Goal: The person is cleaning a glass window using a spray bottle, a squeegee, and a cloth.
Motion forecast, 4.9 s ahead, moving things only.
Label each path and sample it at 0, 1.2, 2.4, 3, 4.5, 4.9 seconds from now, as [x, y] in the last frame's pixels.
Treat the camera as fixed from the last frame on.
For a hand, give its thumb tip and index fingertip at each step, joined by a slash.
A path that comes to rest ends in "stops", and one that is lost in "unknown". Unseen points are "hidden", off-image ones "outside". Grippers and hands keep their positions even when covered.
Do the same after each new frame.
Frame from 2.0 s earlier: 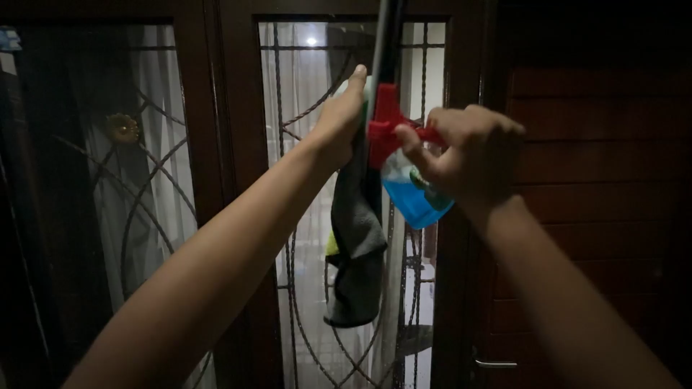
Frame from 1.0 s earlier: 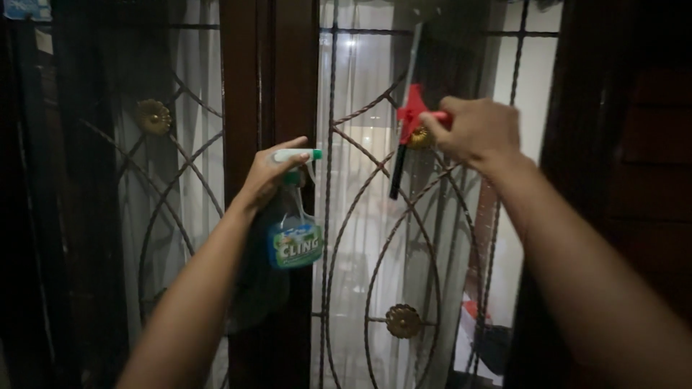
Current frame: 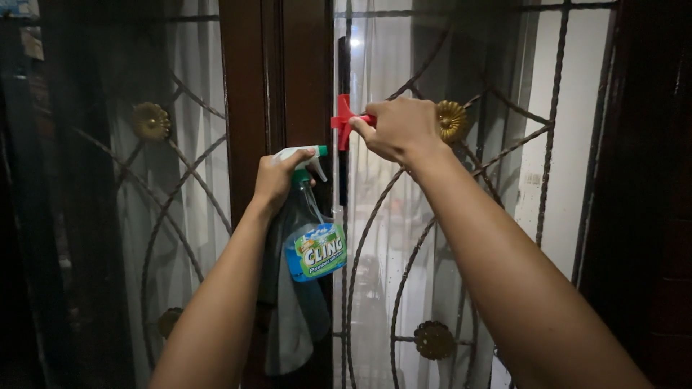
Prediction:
red squeegee: [345, 121] [358, 123] [397, 125] [415, 125] [450, 131] [455, 132]
Cling glass cleaner spray bottle: [311, 225] [305, 224] [306, 222] [307, 221] [301, 225] [296, 227]
left hand: [309, 152]/[312, 160] [299, 149]/[307, 155] [296, 145]/[303, 152] [290, 144]/[300, 155] [290, 148]/[298, 156] [288, 149]/[293, 157]
right hand: [353, 121]/[373, 126] [365, 124]/[382, 124] [408, 127]/[429, 133] [428, 127]/[445, 131] [464, 133]/[483, 144] [469, 132]/[496, 151]

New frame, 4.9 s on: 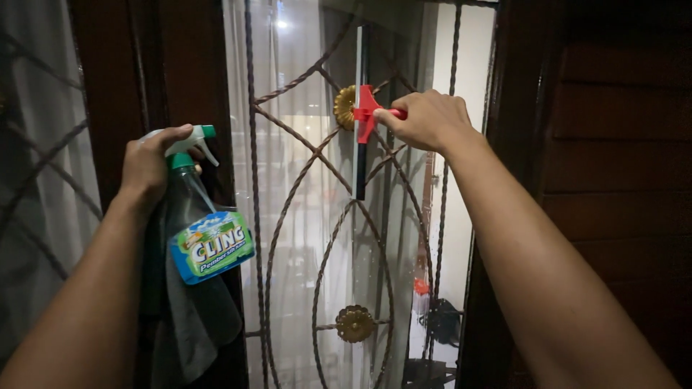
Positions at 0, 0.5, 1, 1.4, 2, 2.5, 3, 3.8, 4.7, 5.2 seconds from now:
red squeegee: [365, 113] [378, 115] [394, 117] [407, 119] [418, 121] [433, 123] [447, 124] [458, 131] [481, 137] [439, 188]
Cling glass cleaner spray bottle: [202, 216] [202, 216] [203, 217] [201, 217] [198, 216] [191, 219] [189, 220] [323, 225] [353, 242] [372, 256]
grey cleaning cloth: [192, 311] [194, 311] [194, 313] [195, 312] [195, 313] [189, 312] [189, 308] [328, 314] [337, 317] [340, 322]
left hand: [185, 129]/[194, 138] [185, 128]/[194, 137] [185, 129]/[193, 138] [183, 129]/[191, 139] [181, 128]/[189, 139] [175, 158]/[178, 129] [169, 151]/[175, 135] [331, 143]/[349, 134] [364, 159]/[338, 163] [364, 168]/[343, 191]
right hand: [377, 114]/[403, 133] [389, 117]/[412, 136] [406, 119]/[425, 129] [419, 121]/[437, 131] [429, 123]/[444, 129] [445, 122]/[461, 133] [457, 123]/[475, 138] [469, 129]/[482, 136] [492, 136]/[510, 155] [463, 195]/[489, 211]

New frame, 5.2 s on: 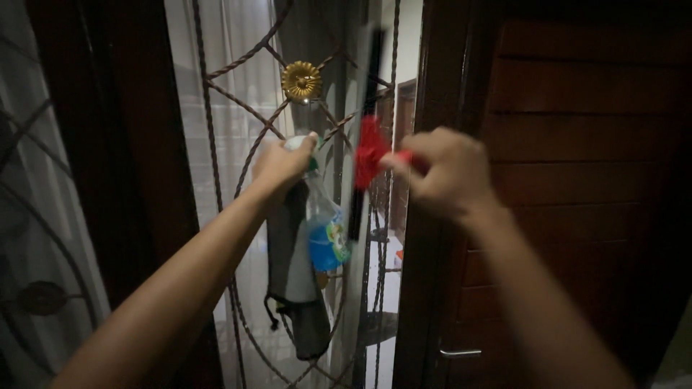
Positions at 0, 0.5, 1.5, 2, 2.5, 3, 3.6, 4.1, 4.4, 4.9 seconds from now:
red squeegee: [371, 152] [326, 175] [314, 250] [311, 329] [345, 263] [260, 188] [187, 179] [185, 180] [189, 180] [205, 180]
Cling glass cleaner spray bottle: [324, 216] [345, 247] [340, 213] [322, 209] [221, 227] [179, 267] [173, 271] stops
grey cleaning cloth: [294, 272] [300, 293] [290, 279] [276, 266] [187, 297] [149, 335] stops
left hand: [315, 136]/[300, 159] [332, 152]/[334, 162] [305, 125]/[288, 148] [285, 118]/[284, 148] [215, 148]/[212, 165] [165, 206]/[179, 204] [166, 210]/[178, 214] stops
right hand: [388, 157]/[415, 172] [341, 183]/[376, 196] [330, 255]/[358, 266] [327, 336]/[356, 340] [357, 272]/[380, 274] [268, 194]/[294, 197] [191, 183]/[217, 185] [188, 185]/[215, 188] [193, 184]/[217, 185] [211, 184]/[233, 187]

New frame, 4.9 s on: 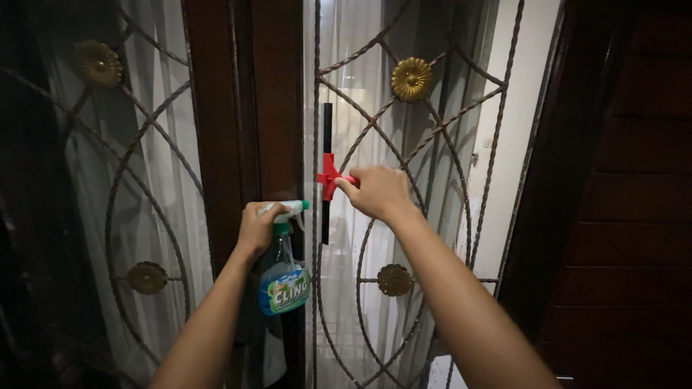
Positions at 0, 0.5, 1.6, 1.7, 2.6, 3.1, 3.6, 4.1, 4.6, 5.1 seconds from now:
red squeegee: [329, 177] [353, 179] [410, 187] [412, 187] [442, 189] [464, 192] [477, 193] [520, 196] [525, 198] [545, 201]
Cling glass cleaner spray bottle: [283, 267] [285, 268] [287, 268] [287, 268] [287, 268] [289, 269] [289, 268] [290, 268] [322, 265] [434, 250]
grey cleaning cloth: [266, 328] [266, 329] [275, 327] [275, 327] [276, 328] [279, 331] [280, 330] [282, 330] [302, 321] [414, 309]
left hand: [284, 208]/[292, 213] [284, 206]/[292, 212] [284, 205]/[290, 211] [284, 206]/[290, 211] [283, 204]/[289, 209] [284, 205]/[289, 209] [283, 204]/[289, 207] [279, 209]/[288, 207] [319, 201]/[324, 206] [451, 179]/[448, 186]
right hand: [336, 182]/[352, 186] [362, 184]/[376, 189] [420, 190]/[434, 196] [422, 191]/[436, 197] [455, 194]/[469, 203] [475, 196]/[490, 204] [489, 198]/[506, 209] [533, 201]/[548, 209] [539, 203]/[553, 212] [558, 206]/[568, 209]

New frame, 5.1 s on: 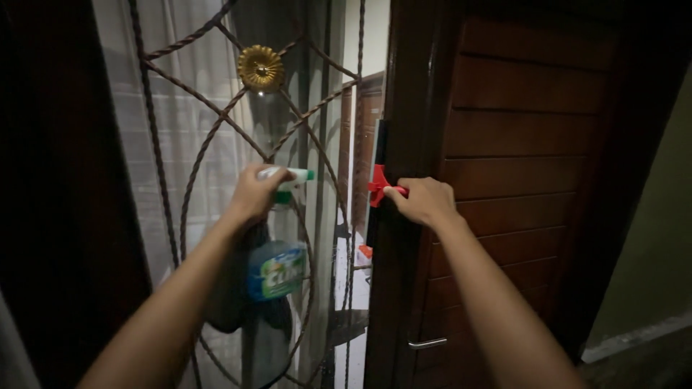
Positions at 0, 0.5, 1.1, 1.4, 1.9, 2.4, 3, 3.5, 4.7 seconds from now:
red squeegee: [379, 186] [380, 186] [379, 169] [345, 173] [331, 178] [325, 190] [312, 214] [307, 268] [152, 285]
Cling glass cleaner spray bottle: [277, 247] [311, 245] [292, 234] [305, 242] [327, 241] [336, 239] [334, 238] [327, 198] [69, 379]
grey cleaning cloth: [254, 313] [293, 301] [265, 298] [286, 299] [283, 314] [295, 328] [279, 335] [281, 306] outside
left hand: [285, 173]/[289, 179] [315, 180]/[310, 184] [287, 165]/[277, 170] [282, 159]/[271, 167] [295, 146]/[294, 158] [278, 103]/[289, 132] [277, 93]/[284, 129] [254, 88]/[268, 121] [63, 293]/[81, 306]
right hand: [387, 189]/[400, 191] [388, 190]/[401, 195] [389, 176]/[404, 187] [363, 182]/[384, 200] [350, 189]/[367, 206] [347, 202]/[365, 223] [339, 219]/[366, 233] [328, 279]/[361, 275] [163, 295]/[188, 290]

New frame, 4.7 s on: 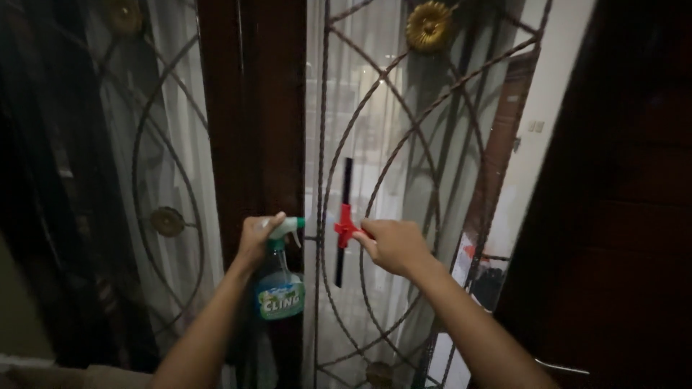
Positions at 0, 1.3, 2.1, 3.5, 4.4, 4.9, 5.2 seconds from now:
red squeegee: [345, 225] [316, 233] [330, 238] [382, 239] [403, 244] [418, 244] [429, 245]
Cling glass cleaner spray bottle: [280, 277] [273, 288] stops
grey cleaning cloth: [259, 333] [246, 349] [247, 351] [252, 346] stops
left hand: [282, 215]/[287, 228] [287, 230]/[288, 240] [282, 231]/[287, 241] [279, 225]/[284, 234] stops
right hand: [355, 235]/[367, 236] [322, 240]/[333, 240] [338, 245]/[350, 247] [391, 247]/[398, 249] [412, 253]/[421, 253] [428, 253]/[439, 258] [439, 254]/[452, 260]

